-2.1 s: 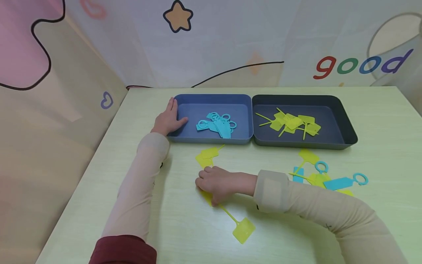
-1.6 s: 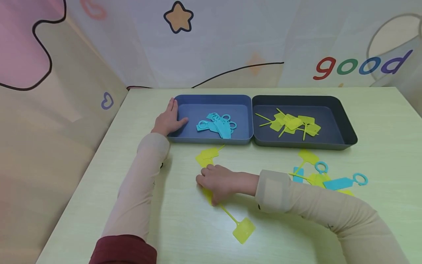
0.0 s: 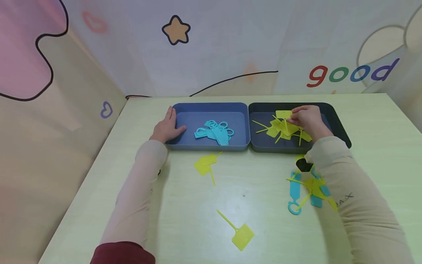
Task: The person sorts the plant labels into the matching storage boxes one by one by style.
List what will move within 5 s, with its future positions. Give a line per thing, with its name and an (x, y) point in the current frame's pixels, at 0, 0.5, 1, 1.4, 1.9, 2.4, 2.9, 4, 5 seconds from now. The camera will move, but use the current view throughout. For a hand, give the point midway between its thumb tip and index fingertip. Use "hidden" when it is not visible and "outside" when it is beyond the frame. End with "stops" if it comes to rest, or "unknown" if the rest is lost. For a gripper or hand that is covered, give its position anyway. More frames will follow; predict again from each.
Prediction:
yellow T-shaped plant label: (284, 115) (290, 123) (291, 125) (292, 125) (292, 125) (292, 125) (292, 125) (292, 125) hidden
yellow T-shaped plant label: (241, 235) (241, 235) (241, 235) (241, 235) (241, 235) (241, 235) (241, 235) (243, 227) (255, 150)
right hand: (287, 114) (294, 122) (296, 123) (296, 113) (255, 127) (233, 200) (238, 227) (244, 222) (258, 145)

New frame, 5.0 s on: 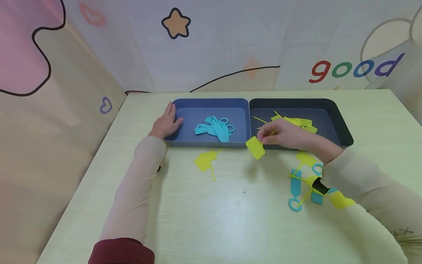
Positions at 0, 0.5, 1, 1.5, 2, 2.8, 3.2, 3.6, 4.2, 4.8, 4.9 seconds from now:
yellow T-shaped plant label: (256, 147) (286, 114) (290, 123) stops
right hand: (259, 142) (290, 115) (295, 124) (296, 125) (294, 117) (218, 140) (208, 163) (209, 166) (210, 166) (213, 169) (214, 168)

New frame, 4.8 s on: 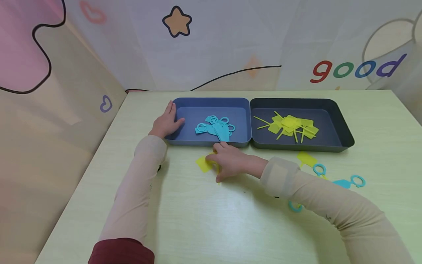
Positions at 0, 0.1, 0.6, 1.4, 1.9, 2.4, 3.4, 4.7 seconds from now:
yellow T-shaped plant label: (214, 161) (215, 161) (221, 161) (229, 144) (268, 108) (297, 118) (298, 123) (297, 123)
right hand: (214, 168) (214, 168) (221, 159) (233, 138) (272, 109) (299, 118) (300, 124) (214, 146)

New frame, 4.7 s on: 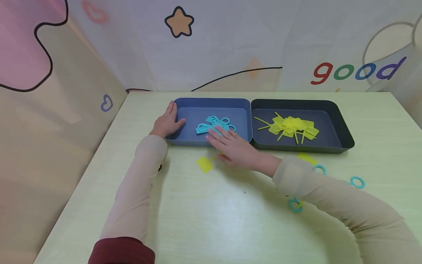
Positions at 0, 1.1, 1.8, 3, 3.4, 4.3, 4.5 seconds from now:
right hand: (215, 146) (204, 160) (204, 161) (205, 161) (205, 161) (229, 160) (231, 160)

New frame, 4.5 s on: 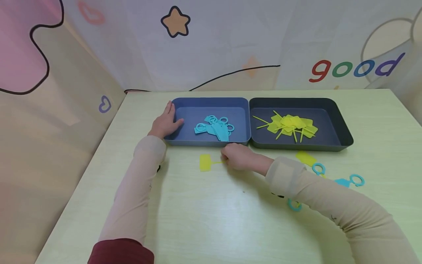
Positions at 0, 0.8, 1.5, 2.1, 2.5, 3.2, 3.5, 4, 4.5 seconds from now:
yellow T-shaped plant label: (207, 163) (208, 164) (211, 134) (261, 114) (275, 123) stops
right hand: (230, 159) (233, 160) (236, 142) (281, 120) (294, 126) (297, 127) (298, 118) (298, 138) (307, 172)

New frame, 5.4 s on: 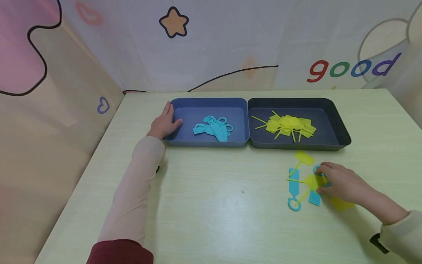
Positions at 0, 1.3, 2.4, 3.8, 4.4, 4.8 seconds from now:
yellow T-shaped plant label: (316, 180) (313, 160) (299, 131) stops
right hand: (310, 180) (313, 152) (302, 128) (308, 149) (309, 180) (308, 180)

